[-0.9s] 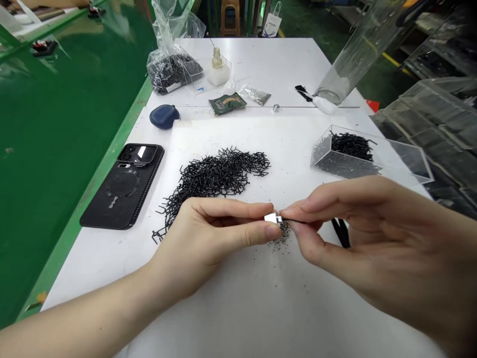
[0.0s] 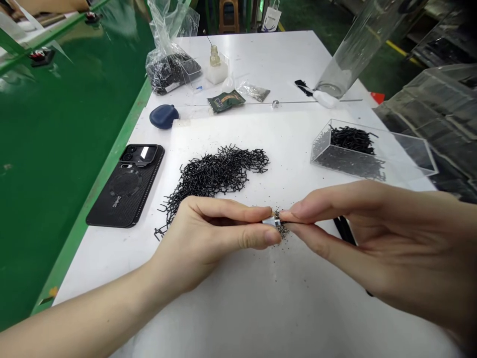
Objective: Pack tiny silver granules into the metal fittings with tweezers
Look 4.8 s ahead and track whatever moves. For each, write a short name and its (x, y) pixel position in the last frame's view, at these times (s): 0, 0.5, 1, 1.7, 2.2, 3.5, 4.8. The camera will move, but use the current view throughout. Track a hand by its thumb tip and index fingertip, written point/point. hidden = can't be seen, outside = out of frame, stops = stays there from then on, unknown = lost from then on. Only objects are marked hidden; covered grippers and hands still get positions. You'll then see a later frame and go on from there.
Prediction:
small silver metal fitting: (274, 223) (273, 222) (272, 222) (273, 222) hidden (287, 251) (287, 251)
short bent black tube: (291, 223) (291, 222) (291, 222) (294, 223) (307, 190) stops
left hand: (298, 243)/(271, 216) (291, 240)/(274, 213) (289, 244)/(274, 216) (297, 255)/(275, 216) (296, 244)/(292, 234) (299, 269)/(304, 204) (286, 275)/(302, 200)
right hand: (296, 212)/(293, 220) (297, 213)/(294, 218) (290, 219)/(284, 178) (289, 218)/(287, 179) (291, 196)/(329, 179) (294, 195)/(321, 187) (300, 201)/(312, 187)

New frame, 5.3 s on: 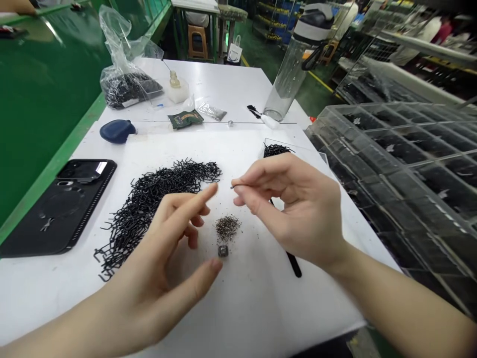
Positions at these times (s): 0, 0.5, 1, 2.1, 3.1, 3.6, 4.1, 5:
short bent black tube: (237, 186) (289, 143) hidden hidden hidden hidden hidden hidden
black tweezers: (285, 241) (285, 241) (285, 241) (284, 202) (276, 210) (273, 209) (262, 227) (254, 230)
left hand: (211, 259)/(216, 184) (214, 257)/(227, 247) (214, 250)/(226, 248) (210, 256)/(222, 254) (216, 257)/(227, 256) (216, 256)/(227, 255) (215, 255)/(222, 255) (213, 254)/(222, 255)
right hand: (239, 190)/(245, 186) (286, 146)/(288, 148) (274, 219)/(281, 210) (245, 224)/(240, 225) (247, 230)/(241, 228) (247, 231)/(243, 229) (240, 250)/(231, 252) (239, 251)/(226, 252)

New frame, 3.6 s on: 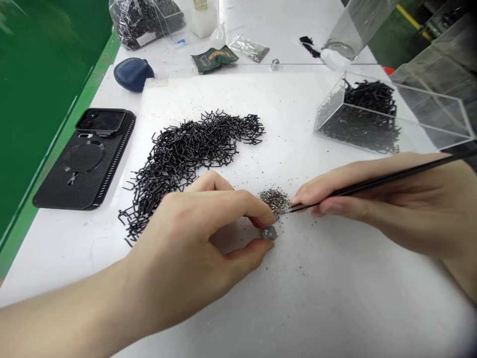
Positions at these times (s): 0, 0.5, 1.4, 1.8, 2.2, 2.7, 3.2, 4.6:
black tweezers: (384, 180) (363, 208) (350, 212) (353, 207) (370, 205) (364, 213) (363, 214) (352, 210)
left hand: (255, 235)/(271, 236) (253, 233)/(265, 235) (251, 232)/(266, 236) (250, 231)/(267, 237) (246, 233)/(266, 234) (247, 232)/(265, 236) (244, 232)/(266, 237) (250, 231)/(268, 236)
right hand: (304, 209)/(302, 207) (295, 234)/(294, 239) (297, 236)/(291, 239) (310, 228)/(303, 225) (301, 236)/(298, 240) (303, 244)/(291, 242) (301, 235)/(292, 240) (294, 238)/(286, 241)

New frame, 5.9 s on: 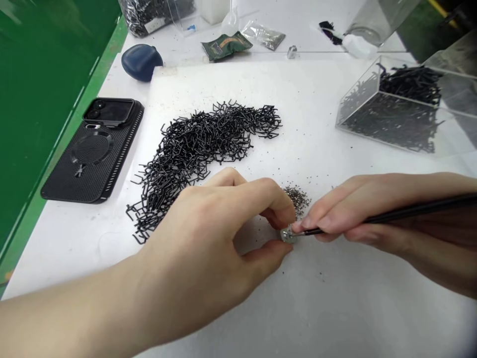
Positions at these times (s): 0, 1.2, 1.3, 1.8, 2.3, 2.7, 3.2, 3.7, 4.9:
small silver metal fitting: (288, 235) (289, 238) (291, 237) (289, 236) (288, 238) (290, 237) (289, 237) (289, 229) (276, 224)
black tweezers: (391, 216) (410, 202) (411, 200) (403, 212) (395, 219) (394, 217) (398, 219) hidden (383, 224)
left hand: (269, 231)/(285, 236) (264, 236)/(292, 244) (266, 233)/(291, 242) (262, 232)/(289, 242) (264, 233)/(290, 241) (266, 235)/(290, 243) (273, 238)/(290, 240) (268, 230)/(291, 233) (272, 246)/(290, 232)
right hand: (335, 235)/(322, 240) (323, 228)/(326, 233) (325, 227)/(328, 233) (324, 241)/(327, 245) (328, 246)/(324, 247) (330, 239)/(322, 244) (328, 241)/(323, 248) unknown

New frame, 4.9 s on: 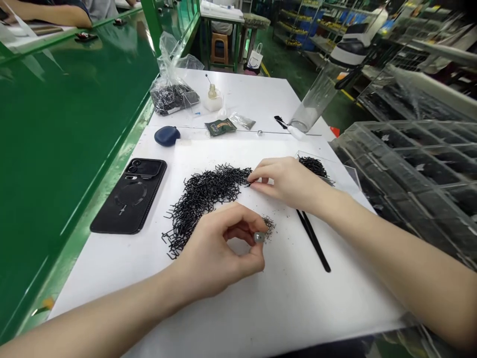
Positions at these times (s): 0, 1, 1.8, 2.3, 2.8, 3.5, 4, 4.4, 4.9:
small silver metal fitting: (259, 238) (262, 230) (264, 232) (263, 229) (264, 230) (264, 231) (263, 227) (261, 220) (262, 219)
short bent black tube: hidden hidden hidden hidden (244, 169) (244, 166) (248, 170) (287, 195) (280, 209)
left hand: (258, 251)/(266, 240) (271, 237)/(264, 229) (274, 237)/(267, 230) (277, 242)/(267, 226) (276, 260)/(267, 226) (277, 258)/(268, 226) (278, 253)/(263, 226) (283, 238)/(264, 218) (276, 244)/(262, 215)
right hand: (245, 189)/(242, 174) (256, 166)/(247, 170) (245, 170)/(246, 170) (246, 175)/(249, 172) (241, 173)/(241, 169) (242, 169)/(240, 167) (243, 169)/(246, 166) (275, 198)/(279, 196) (272, 217)/(275, 213)

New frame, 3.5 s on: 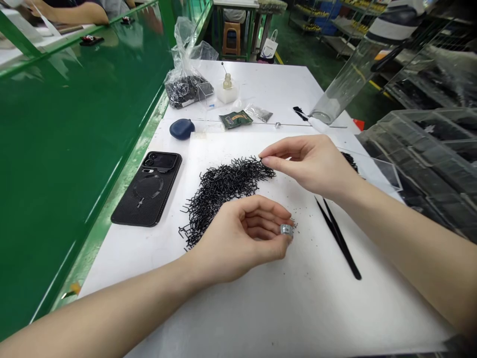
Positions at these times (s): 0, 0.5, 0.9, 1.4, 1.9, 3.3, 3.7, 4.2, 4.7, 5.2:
small silver metal fitting: (287, 230) (285, 226) (285, 218) (285, 217) (288, 211) (289, 211) (290, 208) (289, 211) stops
short bent black tube: (262, 159) (267, 163) (315, 191) (307, 207) (305, 208) (308, 212) (306, 215) (302, 216) stops
left hand: (302, 260)/(292, 225) (303, 255)/(286, 225) (311, 240)/(288, 216) (302, 245)/(285, 213) (310, 215)/(293, 204) (316, 210)/(296, 206) (316, 207)/(297, 203) (313, 218)/(295, 205) (311, 227)/(296, 205) (308, 228)/(293, 206)
right hand: (259, 162)/(258, 160) (261, 163)/(264, 159) (300, 194)/(305, 192) (296, 215)/(303, 211) (300, 215)/(314, 215) (305, 212)/(308, 207) (306, 218)/(310, 217) (304, 217)/(308, 216) (301, 216)/(309, 212) (305, 218)/(306, 215)

